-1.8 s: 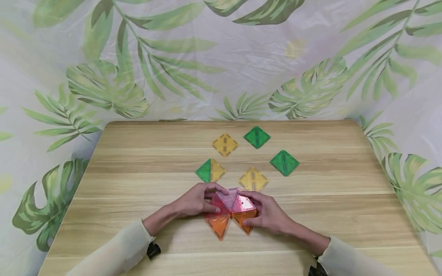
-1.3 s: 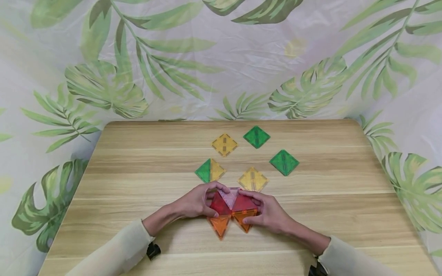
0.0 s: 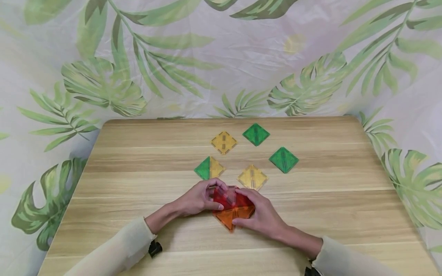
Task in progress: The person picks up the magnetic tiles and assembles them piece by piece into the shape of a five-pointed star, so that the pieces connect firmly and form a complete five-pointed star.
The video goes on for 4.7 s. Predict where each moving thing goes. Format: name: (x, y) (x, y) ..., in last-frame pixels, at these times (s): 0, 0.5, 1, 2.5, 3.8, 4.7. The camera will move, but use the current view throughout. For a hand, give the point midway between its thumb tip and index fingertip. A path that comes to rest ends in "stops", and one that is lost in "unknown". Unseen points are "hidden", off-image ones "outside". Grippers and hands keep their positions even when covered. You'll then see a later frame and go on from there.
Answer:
left hand: (218, 199) (217, 195) (216, 191) (213, 190) (213, 196) (219, 205)

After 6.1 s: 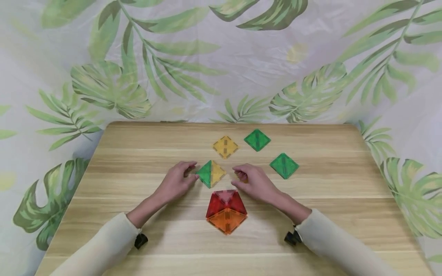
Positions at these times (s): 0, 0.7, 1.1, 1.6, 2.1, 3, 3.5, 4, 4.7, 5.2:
green and yellow magnetic tile pair: (211, 173) (211, 173) (212, 173) (213, 175) (215, 175) (223, 182) (223, 186) stops
left hand: (191, 169) (196, 170) (196, 170) (198, 169) (199, 170) (207, 178) (209, 181) (208, 183) (210, 179) (215, 172)
right hand: (224, 176) (213, 170) (214, 170) (214, 171) (214, 169) (221, 174) (221, 177) (218, 178) (222, 183) (234, 191)

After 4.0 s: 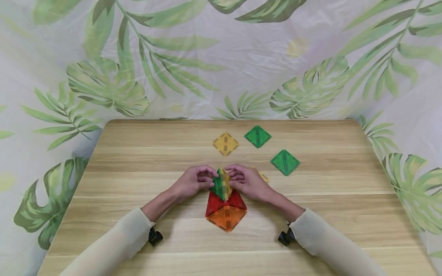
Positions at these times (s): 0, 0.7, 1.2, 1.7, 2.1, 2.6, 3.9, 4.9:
yellow magnetic tile pair: (262, 176) (262, 176) (262, 176) (262, 176) (255, 181) (255, 181) (253, 181) (248, 191)
left hand: (208, 181) (209, 177) (215, 170) (226, 160) (239, 169) (243, 174) (242, 169) (238, 177)
right hand: (218, 176) (222, 181) (235, 189) (251, 178) (252, 181) (251, 183) (255, 176) (246, 189)

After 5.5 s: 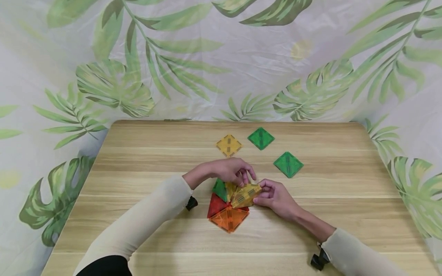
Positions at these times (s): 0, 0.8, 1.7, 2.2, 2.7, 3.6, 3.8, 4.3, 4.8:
red and orange magnetic tile assembly: (228, 212) (228, 212) (226, 209) (225, 201) (228, 196) (229, 187) (229, 187) (229, 182) (228, 181)
green and yellow magnetic tile pair: (224, 190) (224, 190) (218, 188) (209, 189) (208, 192) (213, 198) (214, 198) (225, 201) (236, 200)
yellow magnetic tile pair: (246, 195) (244, 195) (238, 190) (227, 177) (223, 173) (208, 179) (209, 179) (212, 191) (214, 198)
left hand: (239, 182) (238, 182) (216, 179) (208, 174) (214, 170) (205, 177) (205, 177) (204, 183) (206, 185)
right hand: (245, 195) (247, 192) (236, 193) (222, 188) (223, 183) (229, 176) (227, 185) (232, 180) (232, 168)

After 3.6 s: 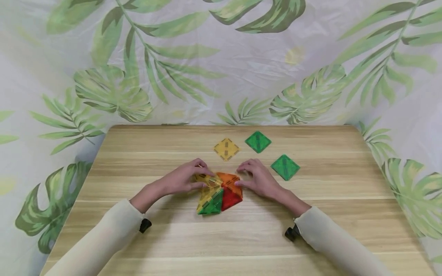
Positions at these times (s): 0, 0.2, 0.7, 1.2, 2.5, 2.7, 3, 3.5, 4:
green and yellow magnetic tile pair: (211, 202) (212, 201) (223, 204) (234, 203) stops
yellow magnetic tile pair: (207, 182) (207, 182) (210, 194) (212, 201) stops
yellow magnetic tile pair: (226, 149) (226, 149) (226, 149) (226, 149) (226, 150) (226, 151) (227, 152) (222, 153) (210, 168)
left hand: (203, 181) (203, 180) (202, 187) (204, 188) (210, 146) (211, 148) (211, 149) (206, 153) (194, 170)
right hand: (227, 179) (225, 188) (230, 183) (230, 171) (227, 149) (227, 149) (227, 149) (220, 149) (204, 161)

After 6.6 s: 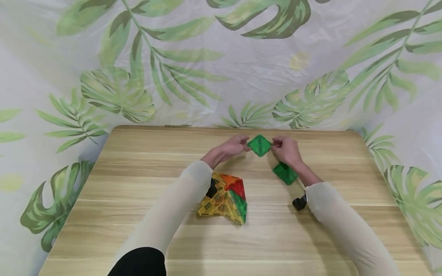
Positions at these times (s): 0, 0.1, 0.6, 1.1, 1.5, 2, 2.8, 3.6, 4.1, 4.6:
green magnetic tile pair: (260, 146) (259, 145) (259, 147) (258, 150) (256, 152) (246, 153) (232, 169) stops
left hand: (241, 142) (242, 143) (243, 142) (243, 144) (240, 145) (229, 147) (219, 164) (218, 166) (242, 150) (265, 165)
right hand: (264, 143) (263, 144) (261, 146) (259, 148) (258, 147) (247, 152) (231, 169) (228, 170) (258, 164) (288, 165)

